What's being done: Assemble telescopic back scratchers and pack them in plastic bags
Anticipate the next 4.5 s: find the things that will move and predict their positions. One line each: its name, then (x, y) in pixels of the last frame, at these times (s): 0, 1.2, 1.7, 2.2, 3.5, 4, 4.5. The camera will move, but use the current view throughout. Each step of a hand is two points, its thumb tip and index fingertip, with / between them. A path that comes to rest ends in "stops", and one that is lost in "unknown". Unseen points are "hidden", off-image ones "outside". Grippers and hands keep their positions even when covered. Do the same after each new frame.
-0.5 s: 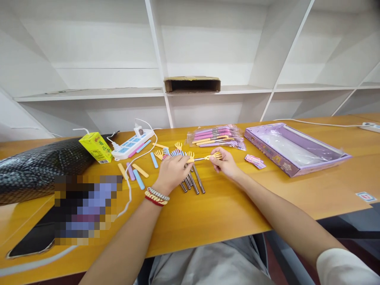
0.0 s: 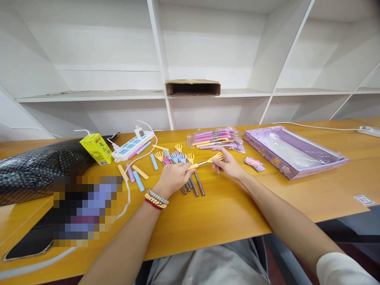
yellow telescopic back scratcher: (205, 162) (201, 167) (200, 169) (201, 170) (180, 146) stops
clear plastic bag: hidden hidden hidden hidden (289, 150) (289, 140) (233, 165)
left hand: (194, 170)/(190, 169) (191, 171)/(190, 170) (191, 172)/(190, 171) (192, 174)/(189, 176) (179, 159)/(175, 164) (179, 158)/(174, 164) (176, 159)/(176, 163)
right hand: (213, 159)/(212, 153) (215, 162)/(219, 170) (213, 165)/(220, 170) (212, 167)/(217, 172) (284, 159)/(296, 161) (297, 143)/(299, 145) (220, 152)/(218, 149)

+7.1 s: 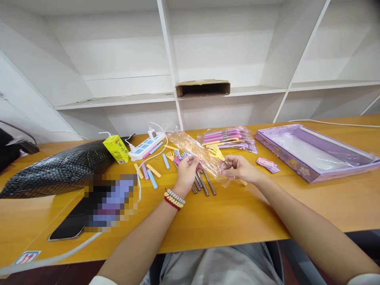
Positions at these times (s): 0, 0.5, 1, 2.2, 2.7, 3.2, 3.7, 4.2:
yellow telescopic back scratcher: (226, 163) (229, 161) (224, 164) (229, 168) (226, 170) (222, 166) (212, 165) (194, 157)
clear plastic bag: (198, 153) (195, 153) (189, 167) (179, 165) (179, 166) (189, 153) (180, 146) (173, 151)
left hand: (200, 157)/(198, 160) (201, 159)/(192, 172) (221, 187)/(215, 160) (209, 175)/(209, 160) (212, 177)/(213, 163) (214, 175)/(215, 160) (208, 160)/(207, 160) (187, 150)/(185, 152)
right hand: (222, 174)/(219, 166) (222, 166)/(223, 163) (218, 170)/(218, 166) (229, 168)/(239, 174) (225, 171)/(224, 166) (220, 165)/(221, 168) (215, 168)/(216, 168) (220, 168)/(225, 173)

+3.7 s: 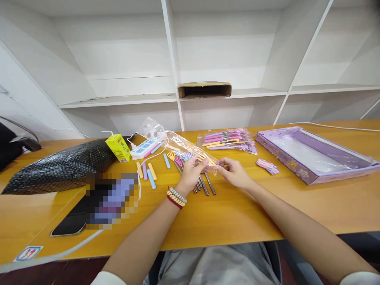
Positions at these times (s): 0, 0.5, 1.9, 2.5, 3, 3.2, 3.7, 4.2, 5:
yellow telescopic back scratcher: (213, 165) (195, 157) (196, 155) (201, 157) (201, 155) (200, 157) (200, 154) (194, 153) (200, 147)
clear plastic bag: (182, 146) (175, 151) (193, 152) (200, 155) (200, 156) (201, 160) (201, 158) (194, 153) (199, 145)
left hand: (209, 160)/(208, 160) (189, 150)/(187, 152) (209, 166)/(210, 165) (214, 172)/(215, 171) (209, 163)/(209, 161) (208, 162)/(207, 165) (211, 165)/(210, 164) (203, 160)/(201, 156) (214, 171)/(211, 162)
right hand: (216, 168)/(217, 168) (221, 168)/(225, 174) (216, 178)/(213, 164) (216, 185)/(210, 167) (216, 183)/(209, 164) (214, 188)/(209, 164) (212, 184)/(210, 169) (214, 187)/(210, 180) (214, 176)/(216, 175)

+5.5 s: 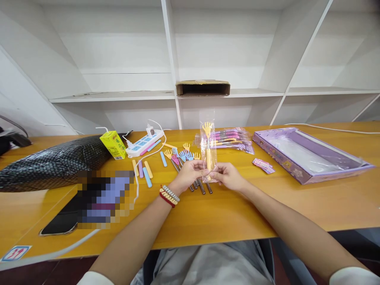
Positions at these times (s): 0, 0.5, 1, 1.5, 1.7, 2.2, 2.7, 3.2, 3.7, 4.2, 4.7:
yellow telescopic back scratcher: (208, 146) (213, 147) (216, 147) (218, 146) (220, 145) (218, 145) (215, 151) (215, 151) (211, 164) (214, 167) (216, 165)
clear plastic bag: (208, 144) (213, 144) (217, 145) (219, 141) (221, 140) (219, 141) (215, 151) (215, 149) (210, 162) (213, 165) (214, 164)
left hand: (211, 173)/(208, 166) (212, 175)/(207, 170) (212, 174)/(215, 171) (213, 173)/(210, 178) (211, 171)/(209, 176) (214, 171)/(211, 176) (214, 173)/(209, 182) (214, 170)/(210, 178) (216, 173)/(214, 165) (223, 190)/(223, 189) (226, 197)/(228, 185)
right hand: (210, 175)/(216, 177) (210, 178)/(213, 184) (212, 176)/(219, 186) (212, 176)/(221, 183) (211, 177)/(219, 184) (213, 173)/(220, 183) (213, 173)/(223, 190) (213, 172)/(219, 183) (213, 171)/(218, 177) (222, 177)/(227, 180) (226, 164)/(225, 164)

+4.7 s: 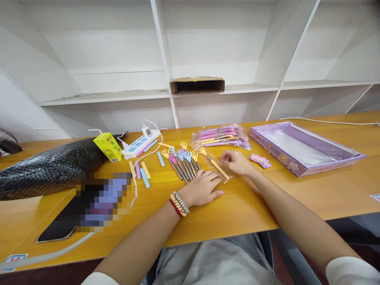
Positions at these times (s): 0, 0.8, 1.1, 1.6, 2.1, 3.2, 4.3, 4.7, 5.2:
yellow telescopic back scratcher: (213, 162) (212, 161) (212, 161) (212, 161) (213, 160) (205, 154) (199, 142) (204, 147) (210, 157)
clear plastic bag: (212, 162) (211, 160) (211, 160) (211, 160) (212, 159) (202, 156) (199, 142) (205, 144) (211, 155)
small pink label card: hidden hidden hidden hidden hidden hidden (260, 159) (253, 154) (236, 144)
left hand: (224, 193)/(226, 181) (209, 177)/(211, 174) (210, 177)/(211, 174) (209, 177)/(210, 174) (212, 179)/(212, 177) (211, 170)/(211, 176) (196, 162)/(194, 159) (197, 163)/(197, 160) (198, 171)/(198, 173)
right hand: (223, 161)/(222, 161) (224, 178)/(229, 172) (227, 179)/(227, 172) (225, 183)/(227, 178) (220, 176)/(227, 173) (209, 175)/(213, 179) (254, 162)/(255, 159) (248, 157)/(253, 157) (233, 147)/(236, 149)

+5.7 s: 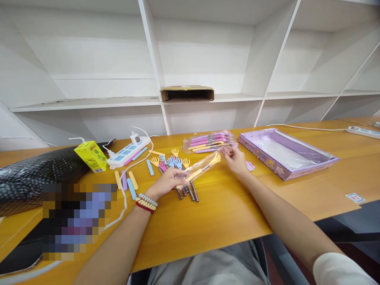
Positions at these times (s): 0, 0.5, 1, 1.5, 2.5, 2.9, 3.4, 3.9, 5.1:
yellow telescopic back scratcher: (204, 168) (202, 167) (205, 167) (204, 167) (202, 165) (202, 165) (201, 164) (201, 164) (203, 159)
left hand: (188, 182)/(192, 178) (188, 181)/(192, 177) (189, 183)/(194, 178) (188, 182)/(192, 178) (183, 176)/(184, 173) (184, 176)/(184, 172) (183, 176)/(184, 172) (185, 174)/(184, 170) (183, 162)/(181, 159)
right hand: (224, 151)/(227, 156) (231, 148)/(234, 152) (227, 150)/(230, 154) (229, 148)/(236, 145) (230, 151)/(231, 149) (230, 155)/(230, 149) (230, 150)/(230, 148) (227, 153)/(232, 151) (226, 153)/(225, 152)

